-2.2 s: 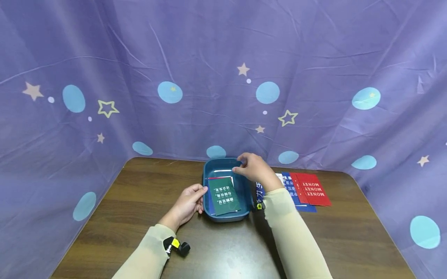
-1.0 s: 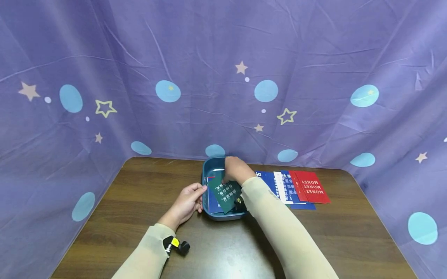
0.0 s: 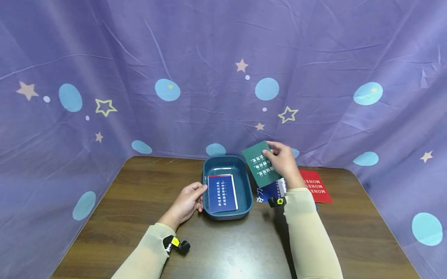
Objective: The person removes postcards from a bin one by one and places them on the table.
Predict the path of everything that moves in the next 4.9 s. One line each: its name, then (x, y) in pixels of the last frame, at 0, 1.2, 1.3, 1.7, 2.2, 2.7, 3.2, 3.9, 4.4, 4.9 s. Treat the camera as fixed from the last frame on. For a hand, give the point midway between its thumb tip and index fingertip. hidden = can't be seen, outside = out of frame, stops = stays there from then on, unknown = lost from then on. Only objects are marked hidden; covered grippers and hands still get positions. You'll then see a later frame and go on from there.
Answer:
green postcard with white text: (263, 164) (313, 179) (312, 179) (307, 182) (308, 184) (312, 187) stops
blue postcard with white text: (222, 194) (222, 194) (222, 194) (222, 194) (222, 194) (222, 194) (222, 194) (222, 192) (224, 190) (233, 173)
right hand: (259, 147) (310, 176) (309, 176) (304, 181) (298, 171) (259, 163) (241, 168) (219, 181) (220, 175) (232, 164)

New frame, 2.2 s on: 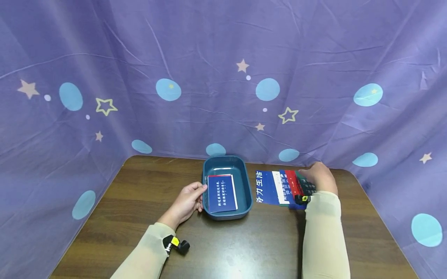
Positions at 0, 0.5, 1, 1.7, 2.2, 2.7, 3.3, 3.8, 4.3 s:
blue postcard with white text: (222, 194) (222, 194) (222, 194) (222, 192) (224, 190) (233, 173) (287, 165) (315, 177) (314, 186)
right hand: (298, 172) (259, 164) (241, 168) (219, 181) (220, 175) (232, 164) (286, 153) (316, 166) (317, 181)

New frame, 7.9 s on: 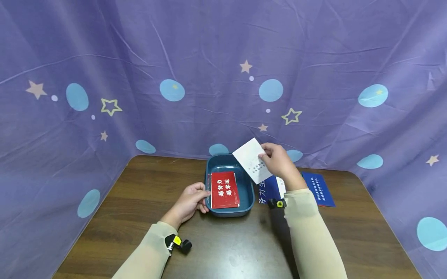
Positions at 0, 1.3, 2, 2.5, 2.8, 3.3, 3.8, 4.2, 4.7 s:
white postcard with small grey text: (254, 160) (321, 182) (318, 187) stops
red postcard with large white characters: (224, 190) (224, 190) (224, 190) (224, 190) (224, 190) (224, 190) (222, 190) (226, 187) (232, 170)
right hand: (253, 152) (327, 173) (319, 180) (284, 160) (255, 162) (221, 169) (220, 177) (224, 175) (232, 161)

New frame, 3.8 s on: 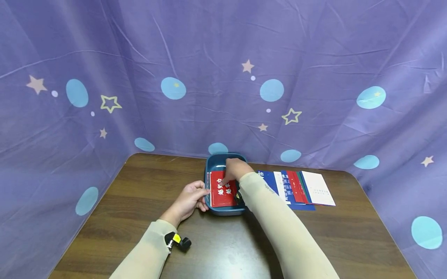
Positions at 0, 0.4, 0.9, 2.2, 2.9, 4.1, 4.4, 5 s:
red postcard with large white characters: (223, 188) (227, 186) (232, 169) (317, 175) (317, 187) stops
right hand: (219, 176) (223, 174) (231, 160) (319, 162) (322, 181) (262, 157) (234, 165) (217, 178)

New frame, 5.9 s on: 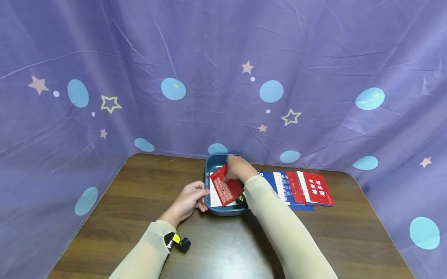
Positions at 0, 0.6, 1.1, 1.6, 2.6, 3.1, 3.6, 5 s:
red postcard with dense white text: (226, 186) (244, 165) (288, 162) (320, 175) (318, 189) (319, 189) (315, 193) (315, 193)
left hand: (203, 192) (203, 193) (203, 192) (203, 192) (203, 192) (199, 182) (199, 180) (202, 186)
right hand: (221, 171) (242, 154) (289, 148) (326, 163) (317, 183) (316, 181) (288, 160) (221, 176)

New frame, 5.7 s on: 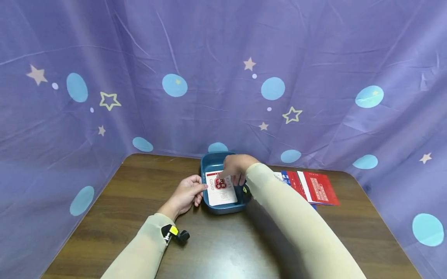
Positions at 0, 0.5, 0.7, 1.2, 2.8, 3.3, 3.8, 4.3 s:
white postcard with red emblem: (221, 188) (221, 189) (223, 189) (235, 169) hidden (318, 186) (312, 185) (307, 187)
right hand: (217, 178) (215, 180) (218, 180) (233, 160) unknown

